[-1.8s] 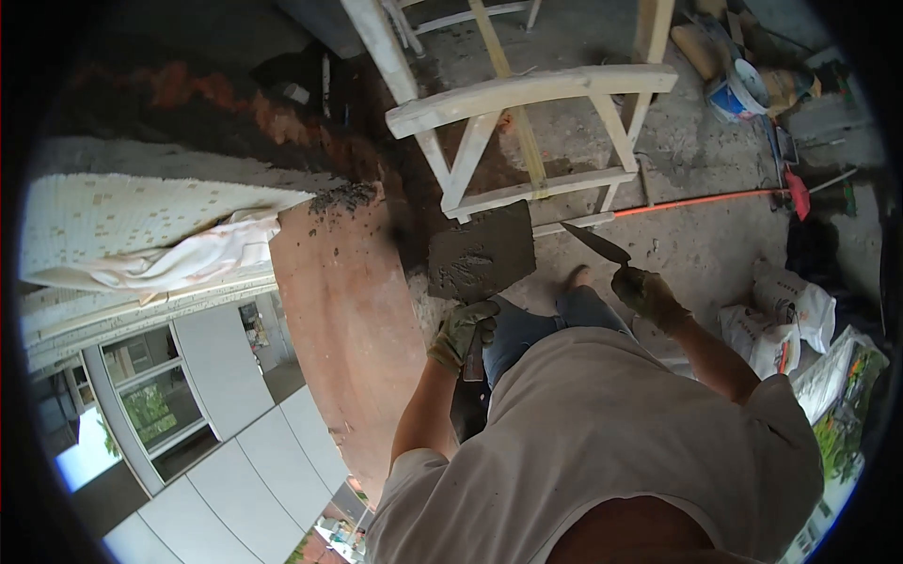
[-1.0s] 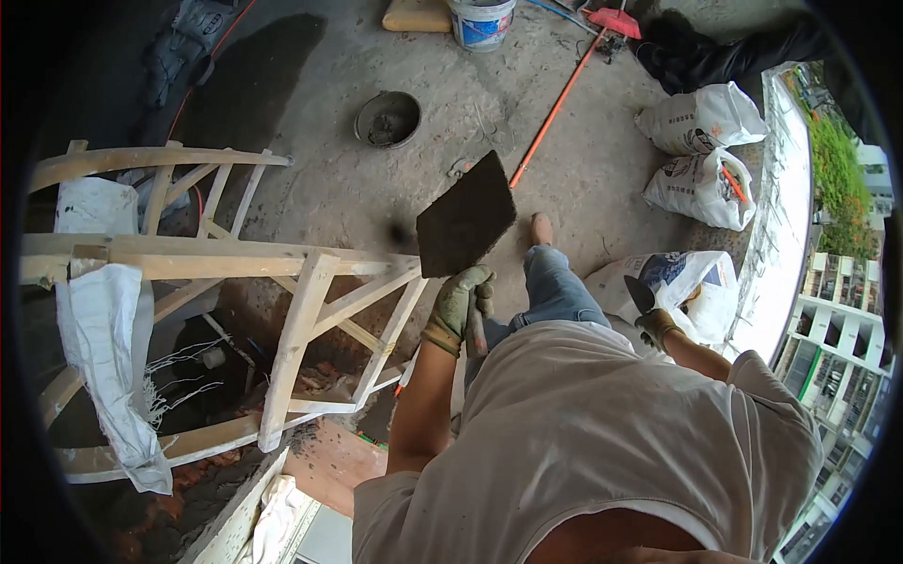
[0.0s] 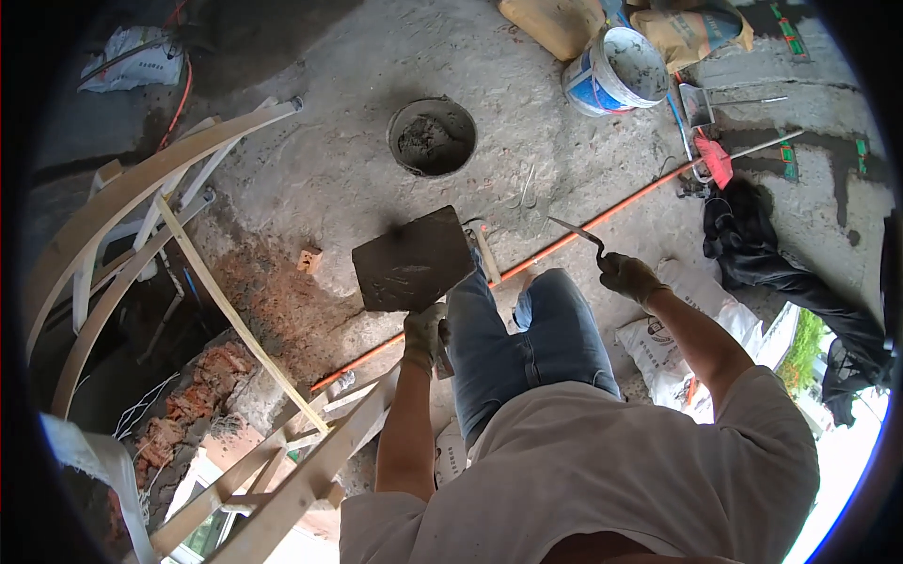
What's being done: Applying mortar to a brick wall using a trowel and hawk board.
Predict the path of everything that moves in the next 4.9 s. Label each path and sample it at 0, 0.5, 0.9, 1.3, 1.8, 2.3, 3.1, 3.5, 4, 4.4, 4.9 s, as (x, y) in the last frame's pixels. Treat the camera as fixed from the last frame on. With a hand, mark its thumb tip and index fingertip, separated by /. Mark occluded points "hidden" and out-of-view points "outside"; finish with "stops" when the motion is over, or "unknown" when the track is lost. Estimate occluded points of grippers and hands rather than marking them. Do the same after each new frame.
square mortar hawk board: (413, 261) (436, 204) (437, 211) (438, 206) (442, 207) (440, 211) (443, 158) (476, 165) (507, 356) (437, 467) (333, 528)
pointed steel trowel with wooden handle: (581, 234) (461, 141) (454, 140) (435, 136) (427, 149) (455, 167) (447, 144) (542, 141) (615, 304) (484, 423) (322, 532)
left hand: (443, 307)/(440, 311) (450, 234)/(447, 236) (442, 239)/(437, 245) (443, 235)/(440, 243) (444, 234)/(440, 243) (442, 239)/(438, 247) (446, 192)/(443, 197) (502, 217)/(502, 217) (534, 402)/(527, 393) (485, 478)/(484, 471) (369, 529)/(370, 524)
right hand: (609, 275)/(609, 270) (488, 143)/(489, 142) (481, 143)/(484, 145) (458, 139)/(460, 133) (453, 163)/(450, 160) (477, 164)/(479, 162) (471, 182)/(471, 172) (541, 209)/(547, 199) (630, 355)/(627, 337) (539, 436)/(544, 431) (353, 531)/(346, 525)

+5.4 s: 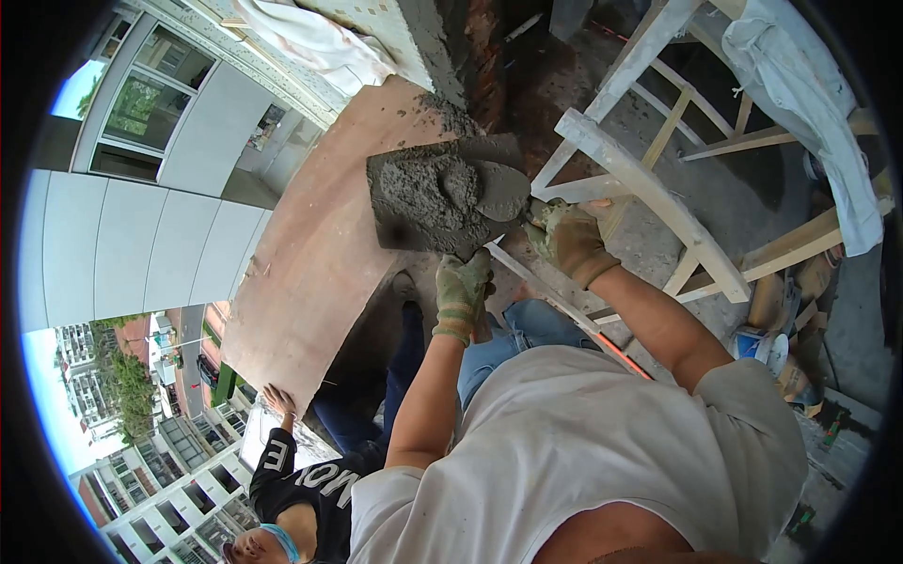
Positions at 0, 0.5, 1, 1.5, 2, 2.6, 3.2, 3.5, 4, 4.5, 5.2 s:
square mortar hawk board: (446, 195) (435, 156) (433, 129) (440, 112) (435, 115) (434, 142) (442, 136) (441, 134) (439, 135) (436, 115) (436, 133)
pointed steel trowel with wooden handle: (497, 190) (469, 139) (454, 111) (453, 45) (444, 71) (441, 80) (442, 57) (457, 53) (465, 95) (448, 136) (455, 124)
left hand: (489, 251)/(482, 261) (444, 202)/(442, 205) (434, 166)/(433, 168) (439, 149)/(438, 150) (434, 152)/(432, 156) (430, 178)/(430, 181) (436, 175)/(435, 175) (436, 173)/(433, 176) (431, 177)/(431, 178) (440, 158)/(442, 161) (422, 183)/(421, 179)
right hand: (539, 239)/(551, 229) (494, 177)/(499, 164) (466, 129)/(480, 126) (479, 57)/(492, 70) (454, 96)/(467, 103) (457, 103)/(474, 105) (452, 100)/(461, 89) (476, 83)/(487, 88) (470, 129)/(473, 134) (473, 163)/(482, 160) (489, 151)/(495, 141)

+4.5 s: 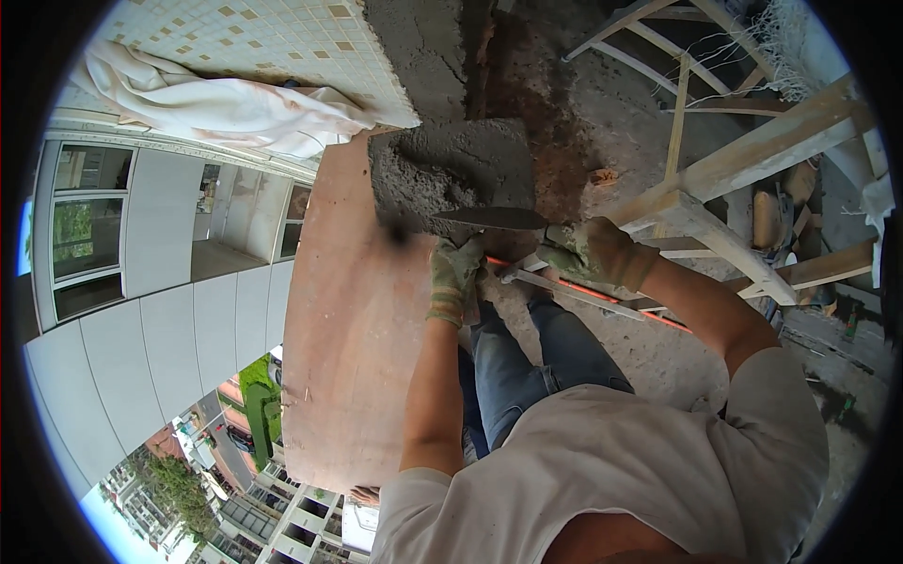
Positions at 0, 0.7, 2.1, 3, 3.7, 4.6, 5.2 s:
square mortar hawk board: (451, 178) (457, 200) (429, 243) (430, 240) (442, 242) (427, 199) (453, 198)
pointed steel trowel with wooden handle: (497, 219) (489, 192) (442, 139) (451, 127) (482, 114) (473, 216) (480, 196)
left hand: (480, 236)/(480, 236) (468, 272)/(460, 262) (452, 290)/(450, 287) (453, 287)/(451, 288) (466, 289)/(462, 292) (464, 248)/(464, 252) (464, 256)/(466, 254)
right hand: (547, 255)/(548, 240) (548, 222)/(548, 204) (455, 171)/(467, 164) (478, 156)/(491, 144) (539, 108)/(541, 118) (517, 242)/(529, 233) (520, 222)/(530, 214)

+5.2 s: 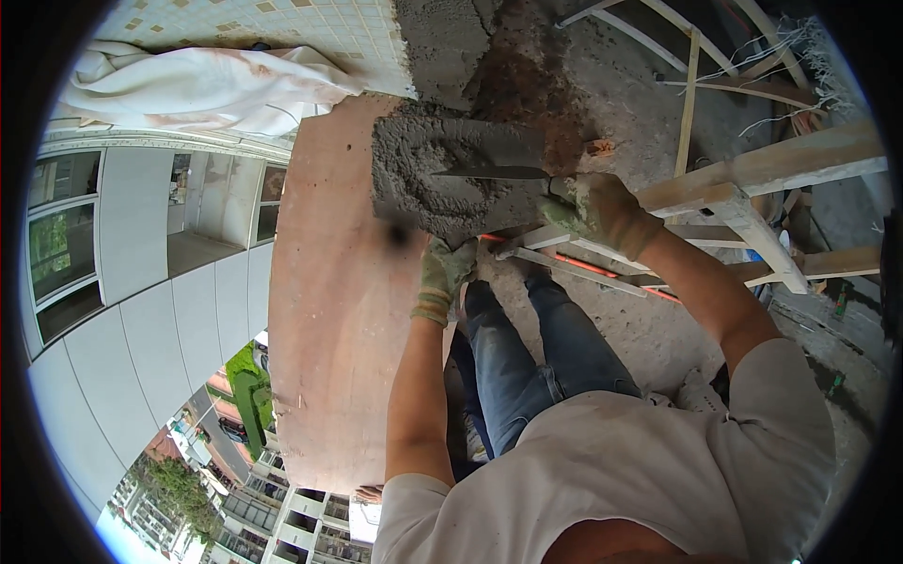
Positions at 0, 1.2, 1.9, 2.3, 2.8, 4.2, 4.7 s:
square mortar hawk board: (457, 173) (420, 217) (422, 214) (416, 219) (409, 223) (413, 238) (450, 202)
pointed steel trowel with wooden handle: (497, 172) (448, 120) (449, 102) (442, 125) (481, 117) (448, 103) (527, 94)
left hand: (471, 240)/(473, 237) (440, 264)/(440, 264) (442, 262)/(441, 261) (436, 269)/(436, 268) (431, 274)/(430, 272) (436, 290)/(430, 290) (471, 252)/(468, 255)
right hand: (547, 204)/(555, 193) (464, 151)/(476, 142) (476, 139)/(486, 132) (459, 160)/(468, 164) (509, 148)/(520, 153) (476, 119)/(467, 126) (529, 139)/(516, 149)

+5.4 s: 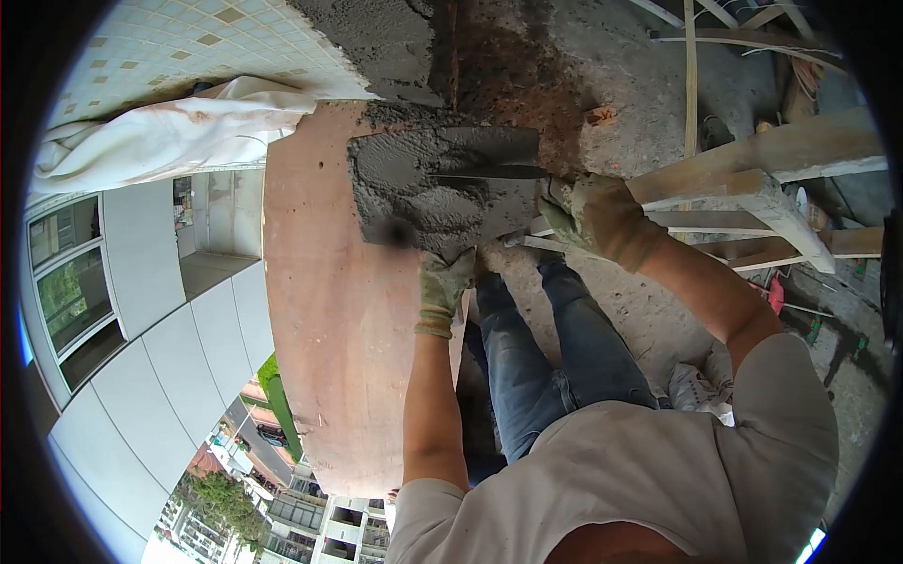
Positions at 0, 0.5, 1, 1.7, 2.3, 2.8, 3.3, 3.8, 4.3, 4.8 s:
square mortar hawk board: (443, 188) (455, 229) (442, 220) (447, 226) (430, 243) (435, 248) (431, 241) (418, 248) stops
pointed steel trowel with wooden handle: (494, 172) (498, 130) (454, 70) (473, 32) (478, 96) (448, 62) (488, 163) (466, 82) (433, 96) (468, 111)
left hand: (469, 247)/(471, 251) (472, 280)/(471, 283) (467, 269)/(468, 271) (477, 277)/(476, 279) (461, 297)/(456, 295) (469, 294)/(465, 293) (469, 288)/(463, 290) (459, 294)/(455, 296) stops
right hand: (556, 216)/(554, 193) (560, 146)/(546, 126) (519, 44)/(524, 45) (570, 20)/(570, 14) (502, 124)/(481, 125) (467, 86)/(448, 97) (532, 188)/(528, 199) (519, 127)/(530, 114) (478, 137)/(492, 119) (507, 153)/(516, 132)

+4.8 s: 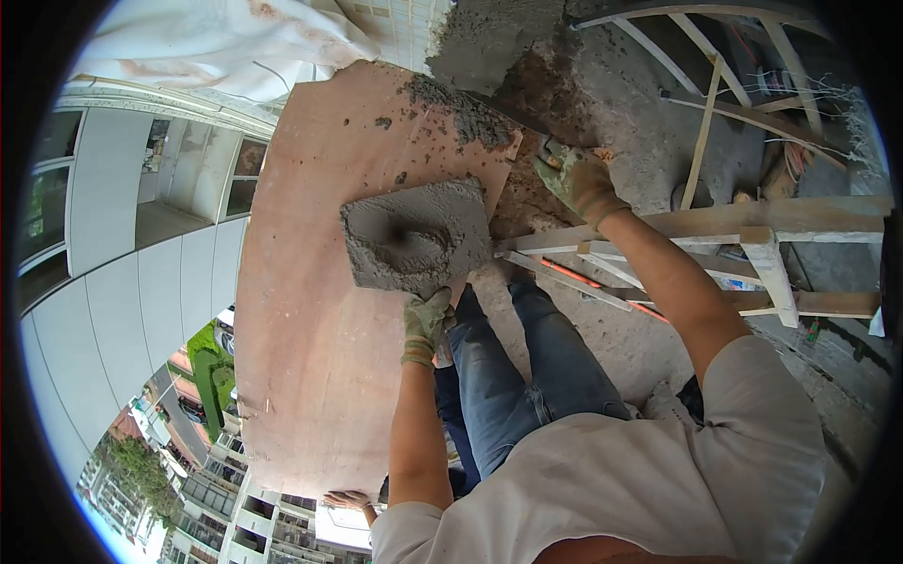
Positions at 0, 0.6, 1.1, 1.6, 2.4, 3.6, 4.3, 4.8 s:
square mortar hawk board: (416, 235) (417, 235) (415, 235) (411, 221) (507, 300) (675, 353) (692, 354) (741, 353)
pointed steel trowel with wooden handle: (509, 114) (483, 115) (471, 90) (484, 78) (628, 295) (699, 377) (717, 378) (735, 389)
left hand: (448, 290)/(445, 293) (448, 292)/(444, 294) (444, 291)/(441, 294) (442, 286)/(439, 288) (520, 368)/(508, 362) (695, 386)/(682, 377) (692, 410)/(692, 393) (722, 400)/(723, 390)
right hand: (536, 163)/(547, 147) (516, 162)/(521, 138) (499, 137)/(505, 128) (525, 135)/(530, 114) (631, 352)/(635, 344) (683, 407)/(673, 400) (693, 425)/(697, 408) (718, 418)/(720, 407)

